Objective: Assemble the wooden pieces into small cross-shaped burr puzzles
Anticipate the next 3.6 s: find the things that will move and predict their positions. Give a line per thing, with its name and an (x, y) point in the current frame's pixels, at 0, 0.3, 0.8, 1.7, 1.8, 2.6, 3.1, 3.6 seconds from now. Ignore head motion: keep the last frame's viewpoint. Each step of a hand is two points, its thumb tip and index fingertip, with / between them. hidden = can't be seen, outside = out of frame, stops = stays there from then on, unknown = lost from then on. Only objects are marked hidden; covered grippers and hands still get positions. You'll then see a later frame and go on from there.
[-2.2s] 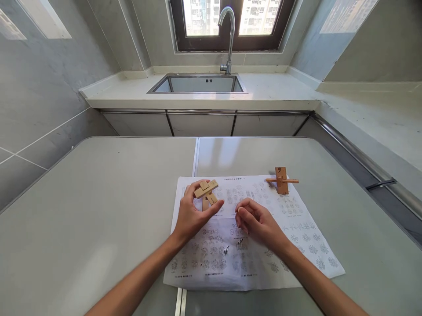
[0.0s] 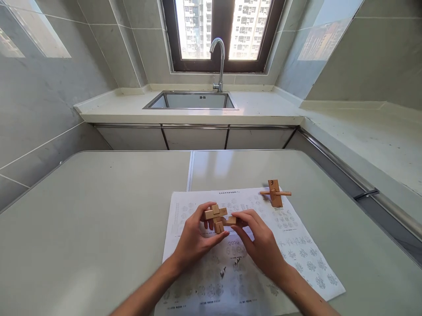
cross-shaped wooden burr puzzle: (216, 217) (220, 220) (222, 223) (223, 229) (224, 232) (226, 237) (236, 212) (258, 199)
left hand: (229, 232)/(218, 206) (227, 236)/(222, 211) (227, 239)/(224, 214) (222, 239)/(228, 220) (225, 241)/(229, 220) (235, 260)/(234, 222) (227, 236)/(224, 208) (222, 226)/(223, 219)
right hand: (237, 224)/(230, 215) (237, 228)/(229, 220) (238, 229)/(228, 221) (236, 236)/(225, 230) (236, 237)/(224, 230) (235, 230)/(241, 247) (244, 209)/(241, 232) (258, 198)/(260, 204)

